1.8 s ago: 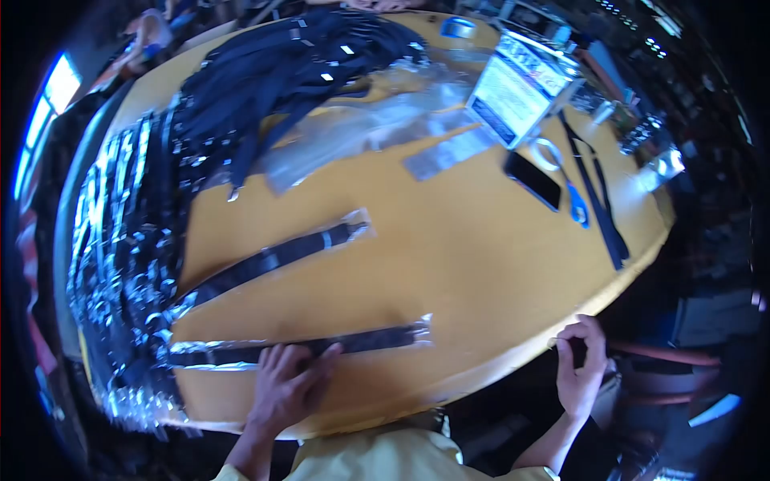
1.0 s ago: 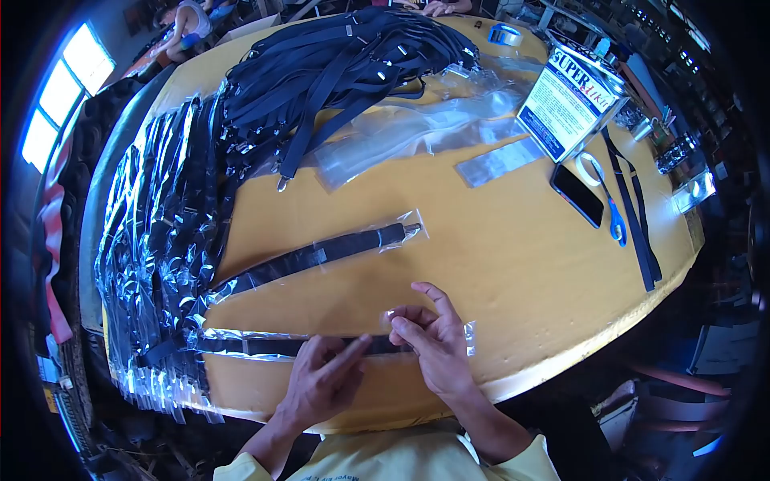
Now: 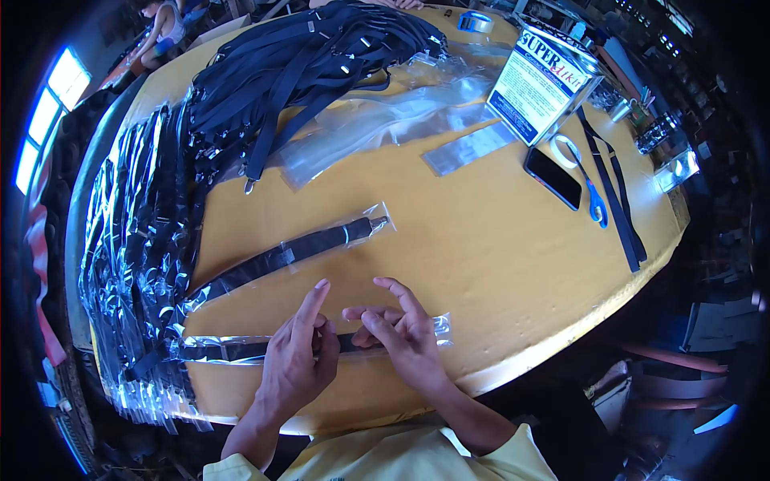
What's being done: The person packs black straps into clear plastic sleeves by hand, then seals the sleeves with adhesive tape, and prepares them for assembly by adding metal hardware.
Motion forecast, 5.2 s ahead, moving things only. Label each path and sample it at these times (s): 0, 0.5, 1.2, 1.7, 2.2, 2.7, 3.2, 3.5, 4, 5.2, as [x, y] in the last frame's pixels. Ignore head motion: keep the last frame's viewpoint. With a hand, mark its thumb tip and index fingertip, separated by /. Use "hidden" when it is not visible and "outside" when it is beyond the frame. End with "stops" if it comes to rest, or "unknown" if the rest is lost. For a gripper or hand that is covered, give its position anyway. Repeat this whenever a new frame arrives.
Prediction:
black Y-shaped suspenders with sleeved straps: [247, 351] [230, 349] [240, 347] [241, 347] [242, 346] [247, 346] [241, 346] [239, 347] [243, 349] [274, 364]
left hand: [326, 330]/[320, 282] [298, 336]/[268, 286] [336, 350]/[314, 296] [342, 346]/[319, 292] [341, 347]/[318, 293] [345, 344]/[320, 288] [344, 344]/[307, 284] [311, 349]/[277, 300] [378, 383]/[355, 334] [288, 379]/[242, 348]
right hand: [368, 315]/[375, 283] [374, 302]/[375, 278] [376, 300]/[374, 277] [374, 301]/[374, 277] [374, 302]/[374, 276] [373, 302]/[375, 276] [375, 301]/[375, 276] [376, 300]/[375, 275] [398, 288]/[379, 272] [496, 342]/[503, 307]

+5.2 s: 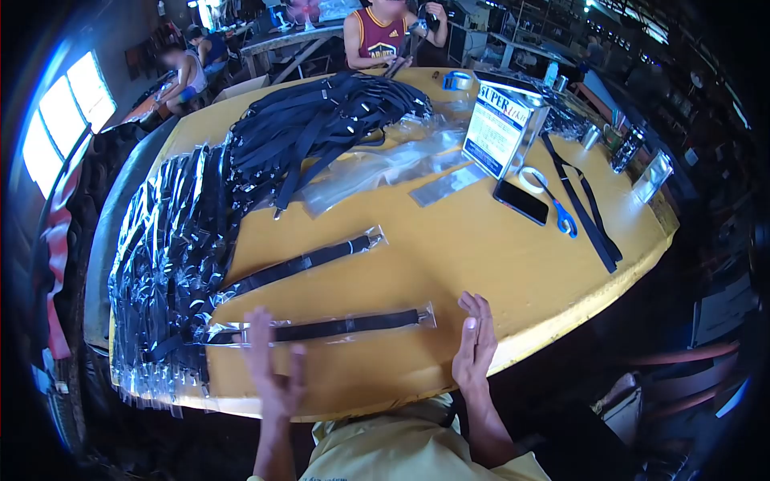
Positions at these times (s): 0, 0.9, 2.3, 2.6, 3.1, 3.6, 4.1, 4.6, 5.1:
black Y-shaped suspenders with sleeved straps: [289, 332] [253, 335] [230, 113] [49, 160] [236, 303] [315, 313] [334, 315] [337, 288] [282, 318]
left hand: [298, 348]/[266, 314] [178, 351]/[168, 333] unknown
right hand: [468, 318]/[473, 294] [451, 318]/[448, 309] unknown

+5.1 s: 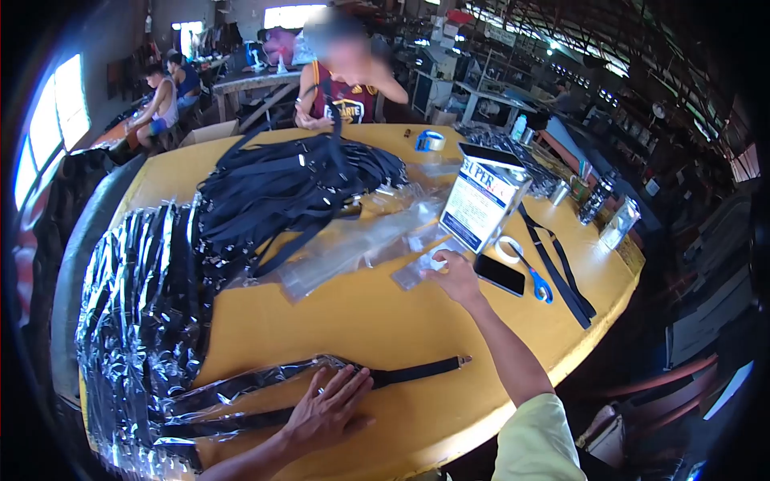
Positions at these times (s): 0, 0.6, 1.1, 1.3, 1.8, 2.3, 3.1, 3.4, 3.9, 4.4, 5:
black Y-shaped suspenders with sleeved straps: [277, 417] [273, 417] [274, 418] [308, 409] stops
short clear plastic sleeve: [421, 268] [425, 265] [432, 304] [414, 372] [387, 423] [362, 439] [364, 440] [365, 438] [362, 442] [362, 435] [363, 427]
left hand: [372, 421]/[366, 380] [373, 422]/[367, 381] [370, 413]/[364, 373] [378, 417]/[366, 384] [363, 431]/[363, 423] [354, 437]/[350, 433] [358, 436]/[345, 448] [359, 434]/[355, 433] [358, 434]/[354, 437] [358, 431]/[352, 437] [357, 435]/[353, 429]
right hand: [423, 271]/[436, 258] [446, 257]/[447, 250] [448, 298]/[449, 288] [419, 387]/[424, 380] [385, 433]/[400, 405] [365, 439]/[362, 426] [369, 434]/[367, 422] [369, 438]/[367, 410] [365, 441]/[356, 428] [367, 432]/[362, 418] [368, 426]/[364, 394]

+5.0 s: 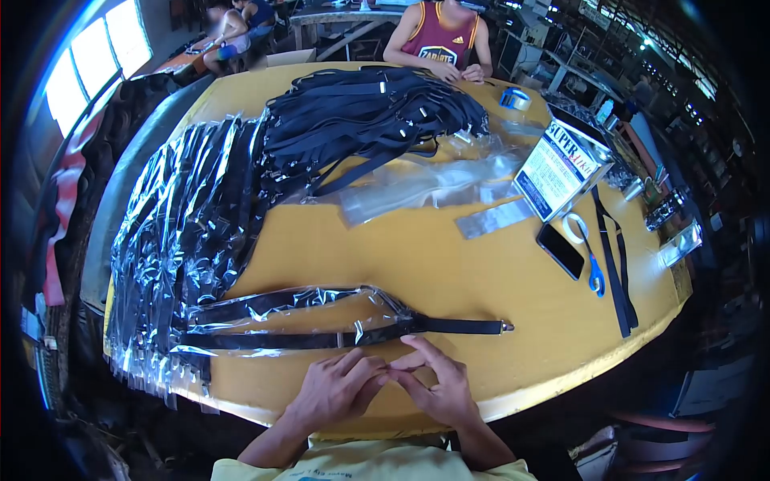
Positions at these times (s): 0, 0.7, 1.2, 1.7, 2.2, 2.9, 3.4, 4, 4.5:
short clear plastic sleeve: [389, 372] [373, 377] [377, 372] [369, 370] [365, 380] [366, 377] [359, 358] [355, 363] [360, 365]
left hand: [380, 379]/[378, 371] [368, 375]/[361, 382] [369, 366]/[373, 361] [370, 369]/[368, 365] [367, 375]/[368, 373] [356, 366]/[347, 382] [356, 364]/[356, 355] [354, 372]/[342, 357] [351, 381]/[349, 362]
right hand: [394, 372]/[401, 336] [378, 372]/[374, 355] [381, 366]/[383, 339] [371, 375]/[367, 346] [371, 385]/[362, 367] [366, 372]/[363, 336] [364, 361]/[375, 327] [365, 363]/[370, 331] [363, 372]/[369, 336]

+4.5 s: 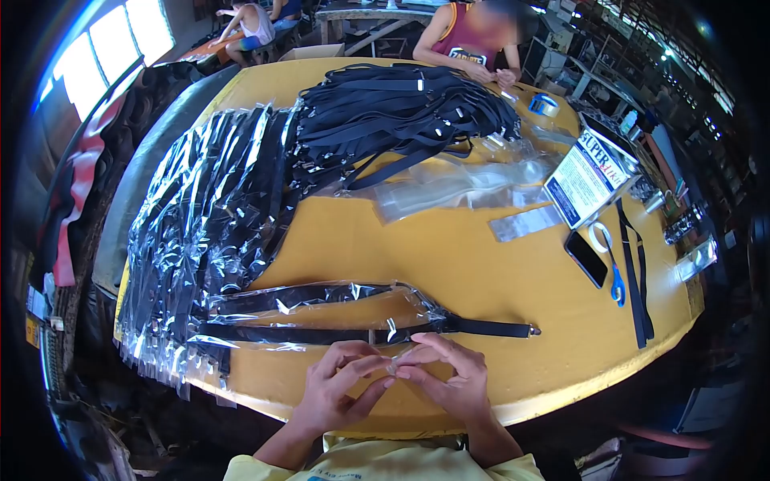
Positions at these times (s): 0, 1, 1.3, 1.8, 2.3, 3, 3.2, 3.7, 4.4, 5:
black Y-shaped suspenders with sleeved straps: [372, 337] [366, 331] [375, 341] [364, 346] [362, 344] [349, 345] [344, 350] [358, 354] [394, 295] [365, 331]
short clear plastic sleeve: [397, 363] [585, 394] [546, 385] [529, 393] [523, 395] [529, 400] [527, 404] [523, 394] [549, 327] [543, 333]
left hand: [385, 380]/[386, 359] [526, 336]/[526, 317] [540, 337]/[539, 326] [521, 367]/[525, 354] [516, 379]/[520, 367] [509, 376]/[504, 360] [511, 382]/[501, 375] [526, 379]/[498, 368] [520, 311]/[499, 311] [516, 327]/[505, 311]
right hand: [399, 370]/[410, 334] [606, 391]/[624, 370] [564, 380]/[587, 351] [541, 395]/[561, 354] [533, 399]/[555, 357] [539, 391]/[557, 348] [535, 391]/[546, 345] [512, 381]/[539, 316] [575, 348]/[570, 321] [545, 323]/[535, 288]

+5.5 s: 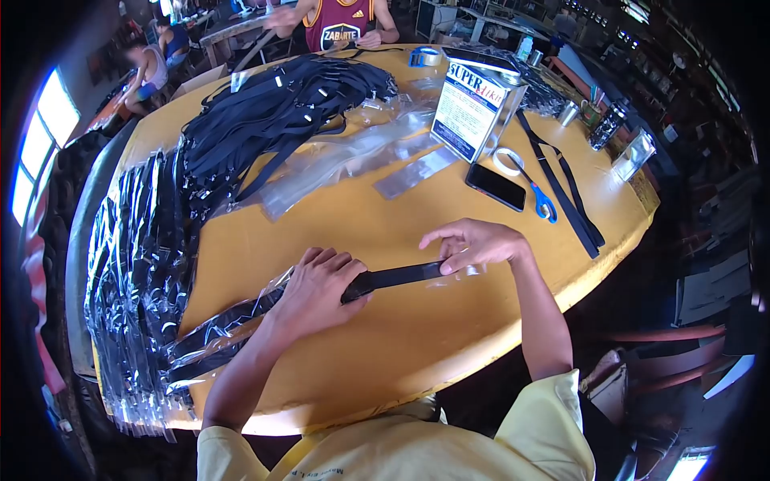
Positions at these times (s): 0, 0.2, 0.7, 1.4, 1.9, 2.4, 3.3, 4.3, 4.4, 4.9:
black Y-shaped suspenders with sleeved straps: [259, 331] [251, 336] [288, 327] [281, 323] [282, 325] [258, 337] [283, 311] [306, 282] stops
short clear plastic sleeve: [455, 272] [416, 277] [390, 276] [384, 271] [385, 275] [387, 277] [422, 268] stops
left hand: [365, 296]/[359, 273] [356, 298]/[352, 277] [322, 280]/[321, 272] [322, 279]/[320, 273] [328, 282]/[328, 271] [323, 327]/[345, 300] [322, 325]/[341, 301] stops
right hand: [440, 273]/[421, 247] [403, 279]/[383, 252] [367, 277]/[350, 244] [352, 287]/[337, 248] [351, 294]/[334, 258] [348, 291]/[333, 259] [345, 272]/[341, 243] [536, 325]/[542, 325] [535, 322]/[541, 323] [536, 322]/[562, 313]

